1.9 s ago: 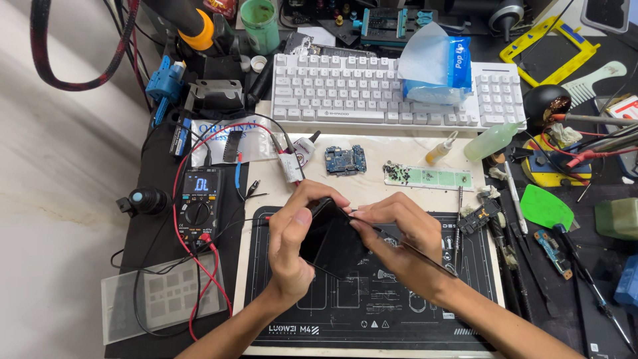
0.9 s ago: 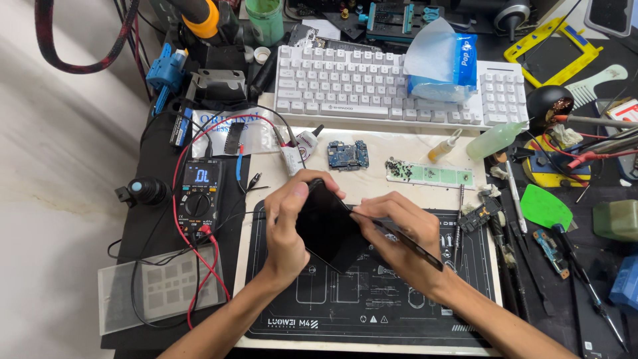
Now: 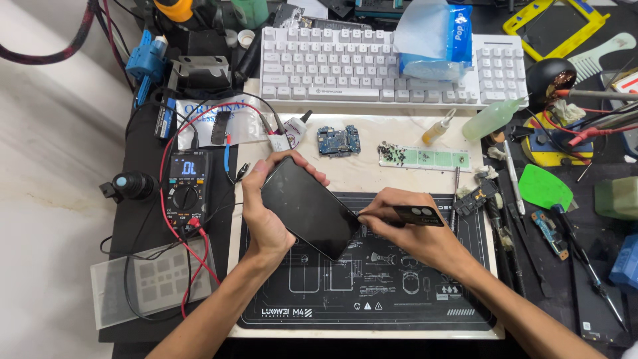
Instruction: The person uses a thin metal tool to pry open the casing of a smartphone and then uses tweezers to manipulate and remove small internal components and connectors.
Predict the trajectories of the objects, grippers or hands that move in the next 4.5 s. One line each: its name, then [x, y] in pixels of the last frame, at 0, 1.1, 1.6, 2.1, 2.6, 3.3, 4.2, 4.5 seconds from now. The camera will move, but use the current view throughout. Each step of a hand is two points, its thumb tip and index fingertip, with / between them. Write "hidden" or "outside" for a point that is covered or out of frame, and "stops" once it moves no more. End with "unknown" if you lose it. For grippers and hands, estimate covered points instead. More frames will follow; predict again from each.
thin flat metal pry tool: [400, 214] [412, 225] [398, 205] [397, 208] [398, 214] [394, 231] [408, 220] [411, 199]
left hand: [258, 163]/[300, 165] [274, 175]/[313, 174] [276, 179]/[314, 175] [283, 190]/[321, 182] [283, 194]/[321, 184] [276, 187]/[315, 180] [264, 180]/[305, 174] [260, 180]/[302, 174]
right hand: [365, 223]/[366, 216] [375, 228]/[384, 225] [352, 205]/[350, 194] [351, 205]/[350, 195] [352, 208]/[351, 196] [355, 215]/[352, 202] [369, 226]/[371, 219] [373, 215]/[374, 217]

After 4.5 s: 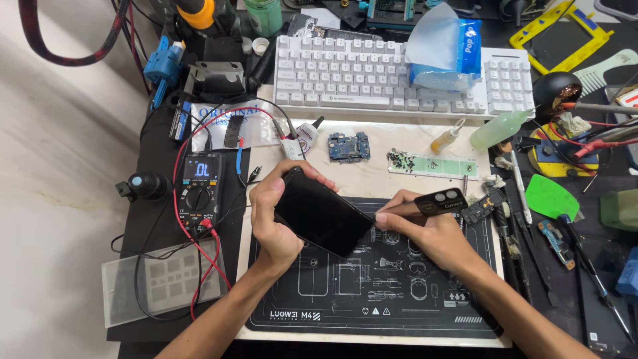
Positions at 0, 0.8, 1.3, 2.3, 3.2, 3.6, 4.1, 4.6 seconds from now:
thin flat metal pry tool: [420, 206] [404, 214] [400, 216] [400, 217] [422, 199] [404, 217] [395, 215] [396, 216]
left hand: [275, 183]/[315, 179] [284, 202]/[320, 188] [285, 207]/[320, 190] [276, 191]/[315, 181] [281, 184]/[320, 180] [283, 188]/[320, 181] [285, 192]/[321, 180] [285, 192]/[321, 181]
right hand: [381, 221]/[382, 223] [355, 212]/[352, 200] [351, 211]/[352, 199] [361, 214]/[358, 205] [380, 211]/[383, 217] [359, 214]/[355, 199] [349, 208]/[347, 190] [348, 209]/[350, 194]

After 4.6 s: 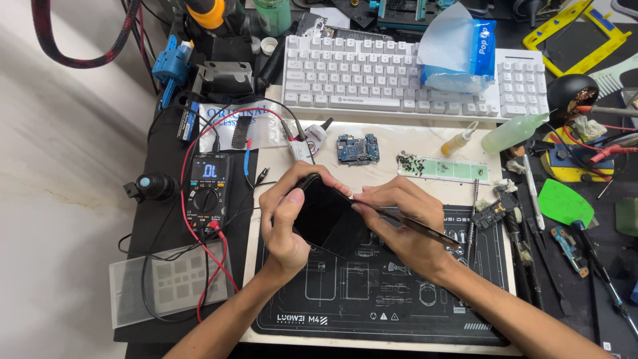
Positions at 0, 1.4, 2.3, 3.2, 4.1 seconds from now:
thin flat metal pry tool: [407, 220] [414, 234] [409, 217] [395, 227] [411, 229]
left hand: [296, 196]/[331, 185] [286, 183]/[324, 176] [290, 191]/[328, 181] [295, 195]/[329, 185] [294, 187]/[331, 182]
right hand: [358, 212]/[360, 198] [378, 225]/[374, 216] [365, 209]/[361, 193] [354, 207]/[355, 196] [372, 219]/[367, 211]

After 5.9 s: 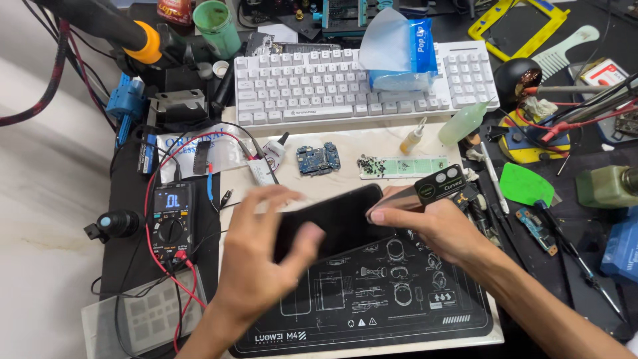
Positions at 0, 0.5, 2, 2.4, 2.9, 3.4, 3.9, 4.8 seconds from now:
black smartphone: [327, 225] [328, 255] stops
thin flat metal pry tool: [417, 193] [408, 192] [404, 218] [398, 219] [398, 220] [394, 226] [394, 226] [398, 202]
left hand: [310, 236]/[294, 201] [355, 277]/[327, 215] [359, 274]/[328, 215] [360, 274]/[328, 215] [359, 275]/[328, 216] [357, 276]/[328, 216] [358, 277]/[329, 218] [355, 274]/[325, 214]
right hand: [378, 218]/[376, 218] [378, 201]/[376, 195] [369, 220]/[373, 217] [365, 220]/[370, 216] [365, 222]/[367, 218] [362, 222]/[365, 217] [362, 218]/[366, 215] [364, 205]/[364, 204]

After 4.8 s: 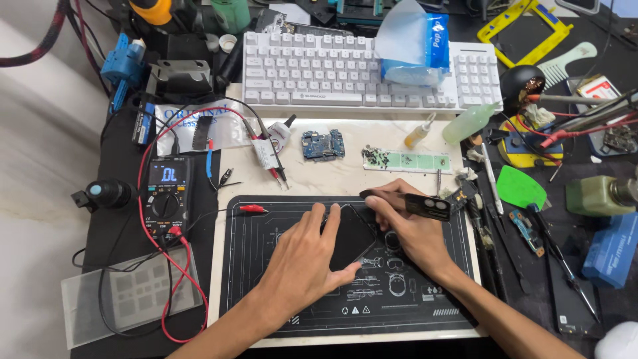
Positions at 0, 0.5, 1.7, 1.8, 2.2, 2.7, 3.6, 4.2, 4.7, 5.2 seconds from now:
black smartphone: [329, 249] [327, 247] [330, 249] [330, 250] [326, 250] [327, 254] [317, 215] [316, 219] [317, 218] [314, 223]
thin flat metal pry tool: [406, 202] [405, 217] [396, 223] [397, 223] [395, 213] [412, 184] [440, 220] [415, 213] [415, 217] [408, 234]
left hand: [355, 270]/[331, 207] [351, 269]/[334, 205] [351, 272]/[335, 213] [353, 273]/[336, 211] [351, 272]/[334, 210] [347, 275]/[340, 208] [337, 215]/[344, 174] [319, 201]/[337, 182] [320, 201]/[338, 182] [319, 208]/[332, 193]
right hand: [371, 202]/[370, 200] [370, 217]/[373, 217] [363, 213]/[367, 215] [362, 213]/[366, 214] [361, 212]/[363, 213] [380, 195]/[385, 209] [385, 210]/[383, 199] [362, 199]/[363, 186] [362, 201]/[364, 188] [354, 213]/[358, 195]

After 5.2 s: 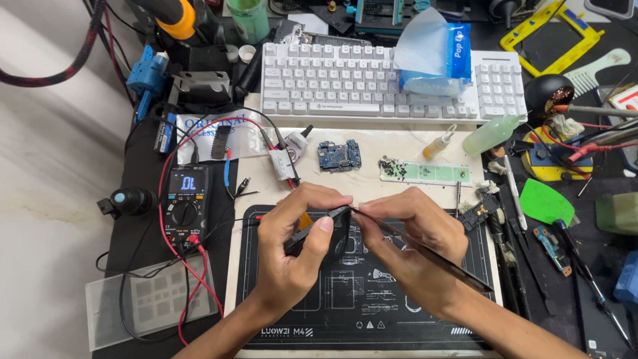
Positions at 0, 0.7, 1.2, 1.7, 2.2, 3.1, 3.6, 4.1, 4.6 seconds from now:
black smartphone: [323, 235] [313, 236] [313, 232] [313, 231] [309, 229] [309, 231] [308, 232] [310, 234] [318, 237]
thin flat metal pry tool: [419, 247] [399, 250] [400, 248] [390, 265] [392, 255] [396, 233] [391, 245] [394, 237] [427, 234]
left hand: [328, 220]/[341, 206] [313, 214]/[330, 203] [312, 207]/[331, 197] [313, 212]/[330, 197] [307, 199]/[324, 192] [305, 197]/[320, 191] [303, 198]/[320, 190] [307, 202]/[325, 194] [323, 216]/[339, 207]
right hand: [364, 225]/[368, 207] [347, 231]/[347, 220] [353, 231]/[349, 218] [347, 229]/[357, 227] [348, 227]/[349, 219] [349, 223]/[349, 217] [346, 230]/[350, 223] [353, 240]/[357, 234] [370, 217]/[366, 204]

